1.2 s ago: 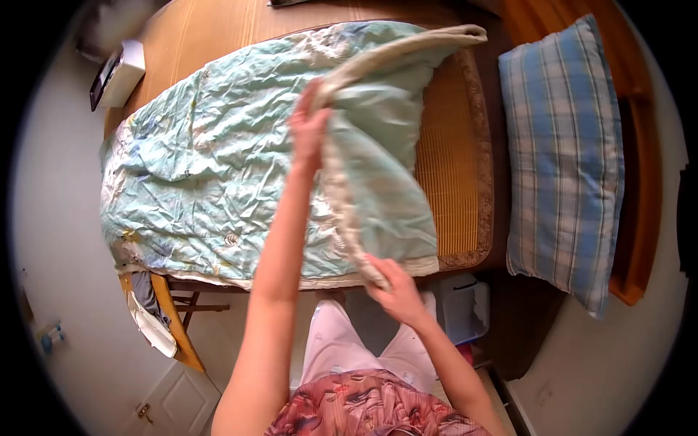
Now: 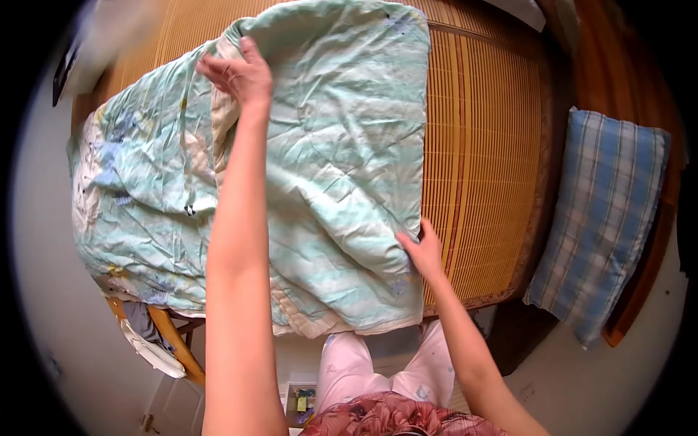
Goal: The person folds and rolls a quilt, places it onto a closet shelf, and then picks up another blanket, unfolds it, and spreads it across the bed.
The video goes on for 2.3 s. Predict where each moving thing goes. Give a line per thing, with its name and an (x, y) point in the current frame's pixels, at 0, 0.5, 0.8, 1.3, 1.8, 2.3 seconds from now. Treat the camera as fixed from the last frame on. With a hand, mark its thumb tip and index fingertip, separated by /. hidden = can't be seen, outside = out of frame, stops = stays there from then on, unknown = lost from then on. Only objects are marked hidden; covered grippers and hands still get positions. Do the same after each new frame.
mint green patterned quilt: (278, 180) (334, 171) (430, 179) (344, 236) (317, 278) (342, 304)
left hand: (255, 45)/(221, 57) (390, 49)/(381, 45) (470, 25)/(466, 21) (403, 200)/(397, 180) (367, 311)/(353, 303) (318, 352)/(324, 341)
right hand: (398, 235)/(411, 219) (400, 304)/(409, 286) (472, 285)/(479, 275) (473, 297)/(475, 286) (451, 311)/(470, 287) (486, 305)/(482, 292)

